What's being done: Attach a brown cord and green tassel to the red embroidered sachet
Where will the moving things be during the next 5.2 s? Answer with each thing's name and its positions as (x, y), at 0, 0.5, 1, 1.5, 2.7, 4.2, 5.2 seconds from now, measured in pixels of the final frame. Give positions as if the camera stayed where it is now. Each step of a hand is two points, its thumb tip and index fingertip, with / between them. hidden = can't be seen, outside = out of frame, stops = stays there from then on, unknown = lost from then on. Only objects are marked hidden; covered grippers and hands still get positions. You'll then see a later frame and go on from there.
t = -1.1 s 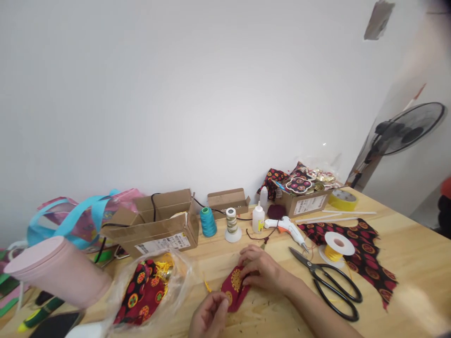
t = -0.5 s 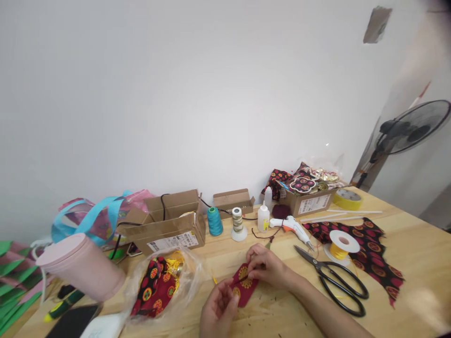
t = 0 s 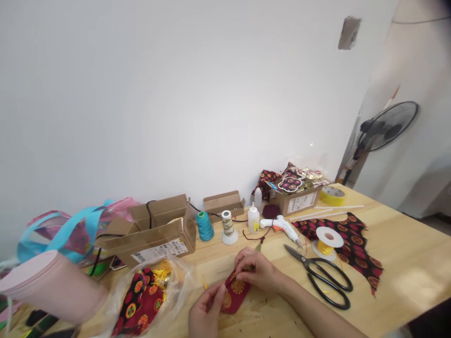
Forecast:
left hand: (226, 286)/(226, 283) (224, 270)/(226, 268) (227, 276)/(227, 274) (227, 275)/(226, 268) (230, 279)/(231, 280) (228, 276)/(231, 275) (223, 274)/(227, 265)
right hand: (235, 278)/(235, 276) (229, 274)/(228, 277) (230, 279)/(228, 281) (231, 277)/(228, 279) (230, 277)/(227, 283) (229, 277)/(227, 281) (228, 274)/(226, 277)

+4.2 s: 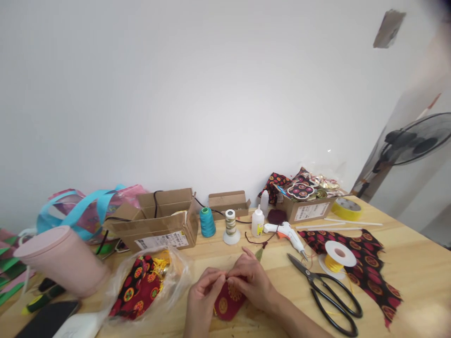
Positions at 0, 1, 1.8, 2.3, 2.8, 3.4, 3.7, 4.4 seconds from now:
red embroidered sachet with cord: (229, 300) (229, 299) (222, 294) (225, 302) (223, 302) (223, 301) (224, 300) (230, 299)
round gold bell bead: hidden hidden hidden hidden (167, 280) (152, 274) (200, 255) (213, 249)
left hand: (227, 277)/(229, 276) (222, 275)/(226, 265) (211, 263)/(214, 257) (213, 302)/(214, 285) (166, 295)/(171, 280) (143, 280)/(142, 268) (193, 259)/(192, 247) (210, 252)/(213, 247)
right hand: (228, 278)/(225, 281) (226, 275)/(224, 278) (225, 258)/(224, 261) (232, 250)/(230, 251) (227, 256)/(226, 257) (224, 259)/(223, 260) (223, 260)/(223, 261) (229, 253)/(227, 255)

